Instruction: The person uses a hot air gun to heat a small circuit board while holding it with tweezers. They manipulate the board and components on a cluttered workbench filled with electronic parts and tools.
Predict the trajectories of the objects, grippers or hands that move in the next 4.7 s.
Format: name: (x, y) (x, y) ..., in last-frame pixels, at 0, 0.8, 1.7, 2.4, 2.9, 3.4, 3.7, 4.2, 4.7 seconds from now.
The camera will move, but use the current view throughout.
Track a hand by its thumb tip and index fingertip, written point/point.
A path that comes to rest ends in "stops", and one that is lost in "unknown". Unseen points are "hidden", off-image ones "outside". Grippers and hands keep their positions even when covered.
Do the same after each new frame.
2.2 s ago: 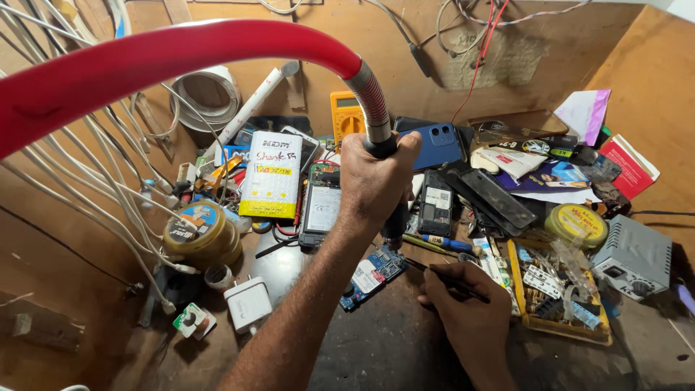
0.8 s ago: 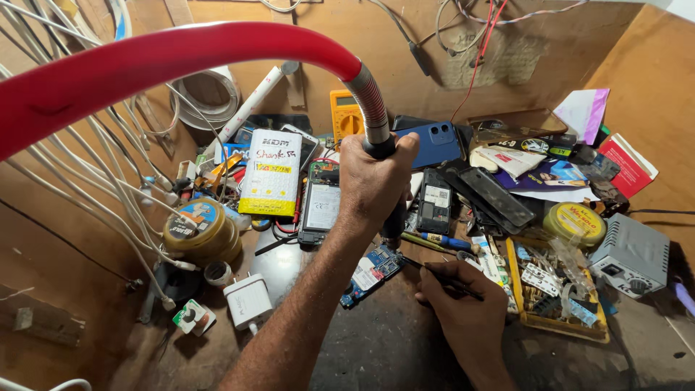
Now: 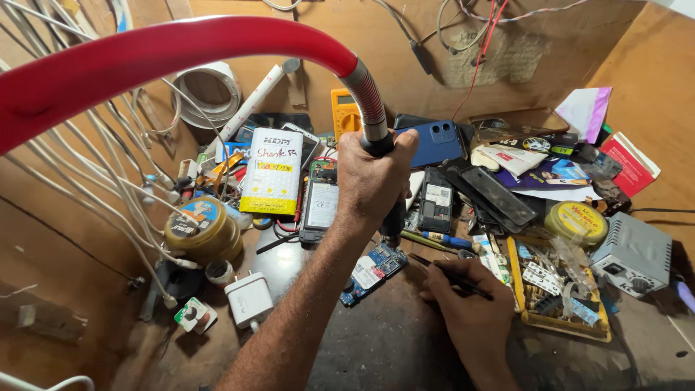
black tweezers: (452, 277) (452, 259) (441, 262) stops
right hand: (433, 270)/(435, 266) (428, 254)/(427, 251) (421, 261)/(423, 260) stops

